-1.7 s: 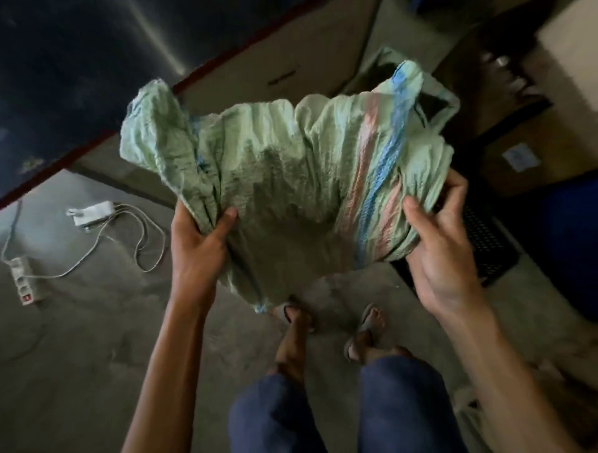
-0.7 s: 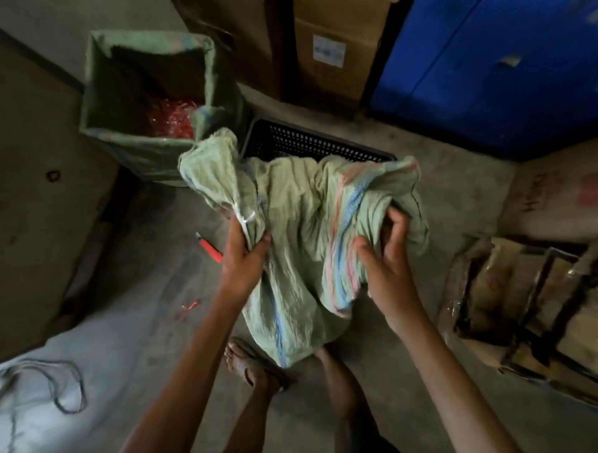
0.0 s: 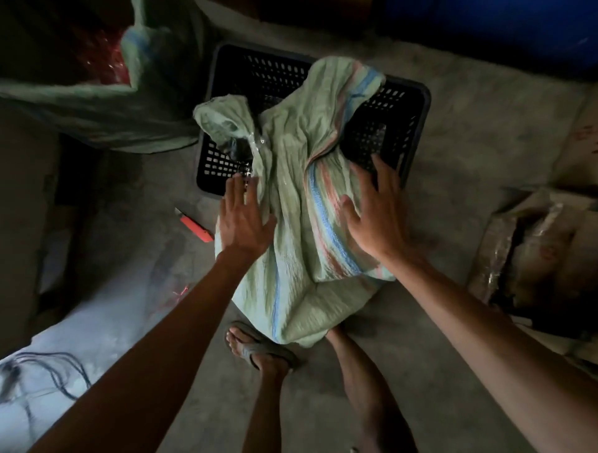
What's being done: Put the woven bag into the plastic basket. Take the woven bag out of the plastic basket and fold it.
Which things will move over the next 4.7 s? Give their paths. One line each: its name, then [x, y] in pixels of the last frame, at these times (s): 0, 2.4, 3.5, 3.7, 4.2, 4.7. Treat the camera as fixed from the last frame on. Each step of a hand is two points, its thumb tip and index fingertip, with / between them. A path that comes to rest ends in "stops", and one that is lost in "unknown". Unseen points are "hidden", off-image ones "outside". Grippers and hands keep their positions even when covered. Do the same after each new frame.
green striped woven bag: [294, 210] [269, 257] [286, 233] [279, 240] [257, 366] hidden
left hand: [272, 212]/[250, 179] [211, 299]/[220, 296] [233, 269]/[225, 269] [221, 286]/[217, 276] [60, 393]/[85, 369] unknown
right hand: [346, 195]/[357, 164] [304, 267]/[318, 254] [332, 274]/[350, 257] [339, 288]/[363, 287] [476, 397]/[483, 411] unknown

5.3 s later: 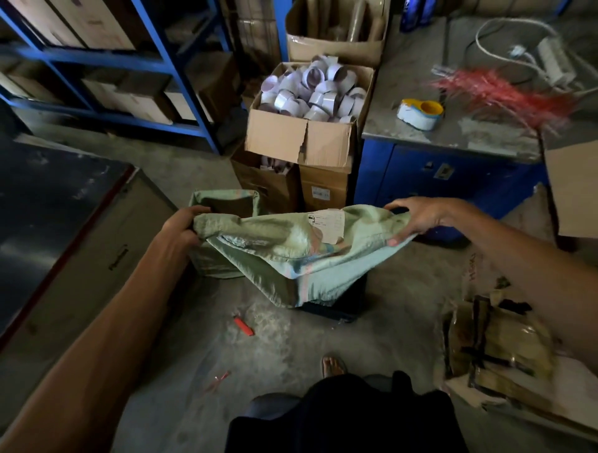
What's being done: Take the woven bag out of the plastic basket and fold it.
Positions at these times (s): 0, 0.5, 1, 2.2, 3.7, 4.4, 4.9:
green striped woven bag: [301, 250] [301, 220] [296, 221] [318, 212] [327, 219] [334, 193] [342, 133]
left hand: [210, 217]/[215, 218] [184, 173]/[185, 172] [179, 146]/[176, 123] [307, 128]/[289, 76] [246, 40]/[307, 67] [325, 160]/[323, 143] [339, 60]/[379, 86]
right hand: [388, 246]/[385, 213] [414, 152]/[421, 146] [418, 120]/[423, 114] [355, 57]/[336, 66] [342, 119]/[377, 73] [386, 141]/[447, 24] [311, 216]/[337, 179]

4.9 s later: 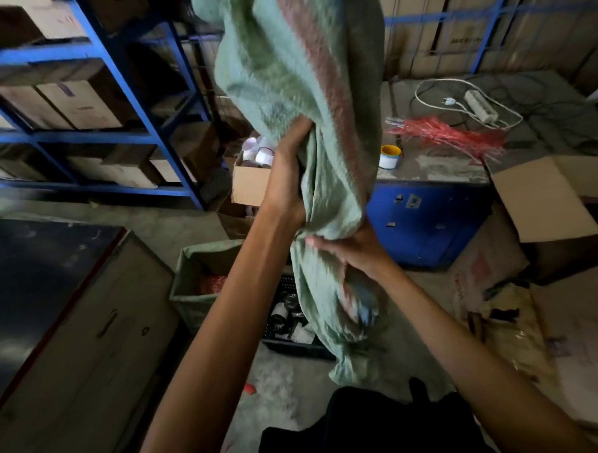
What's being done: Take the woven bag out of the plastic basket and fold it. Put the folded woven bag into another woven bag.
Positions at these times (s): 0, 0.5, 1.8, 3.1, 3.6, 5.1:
green striped woven bag: [325, 173] [317, 194] [347, 206] [328, 231] [359, 228] [151, 374]
left hand: [317, 122]/[349, 136] [333, 269]/[333, 232] [289, 237]/[259, 170] [320, 181]/[324, 190] [335, 284]/[300, 185] [149, 371]/[137, 371]
right hand: [307, 245]/[324, 213] [298, 191]/[320, 155] [379, 173]/[384, 131] [347, 254]/[379, 203] [362, 213]/[380, 162] [165, 382]/[171, 335]

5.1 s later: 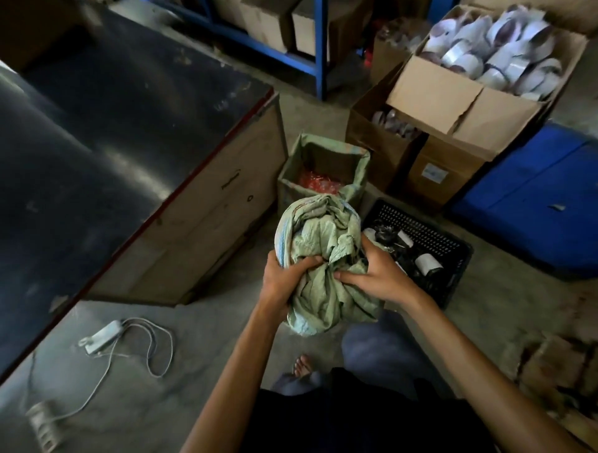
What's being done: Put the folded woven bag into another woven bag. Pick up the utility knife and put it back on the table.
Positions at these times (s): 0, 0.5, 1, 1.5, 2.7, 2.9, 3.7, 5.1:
green striped woven bag: [325, 262] [341, 209] [332, 164] [324, 168] [312, 171] stops
red utility knife: [308, 280] [308, 280] [308, 280] [308, 280] [308, 280] [308, 280] [305, 277] [199, 150]
left hand: [323, 258]/[296, 247] [335, 199]/[315, 203] [326, 164]/[309, 162] [318, 166]/[303, 160] [297, 268]/[285, 267] [291, 303]/[278, 298] [293, 304]/[276, 301] [178, 193]/[135, 187]
right hand: [333, 274]/[342, 231] [350, 203]/[350, 184] [337, 162]/[342, 146] [326, 168]/[334, 157] [310, 236]/[311, 229] [304, 267]/[305, 259] [301, 282]/[305, 273] [195, 152]/[202, 142]

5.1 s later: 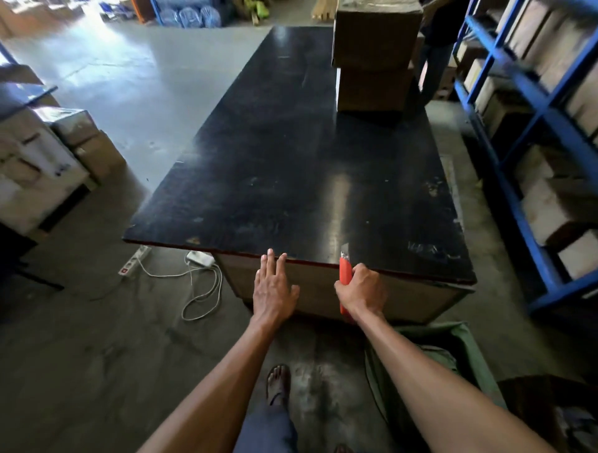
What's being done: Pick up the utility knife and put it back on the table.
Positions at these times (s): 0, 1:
red utility knife: [346, 276] [323, 221]
left hand: [295, 285]/[281, 252] [285, 231]/[279, 212]
right hand: [338, 279]/[352, 276] [318, 224]/[329, 224]

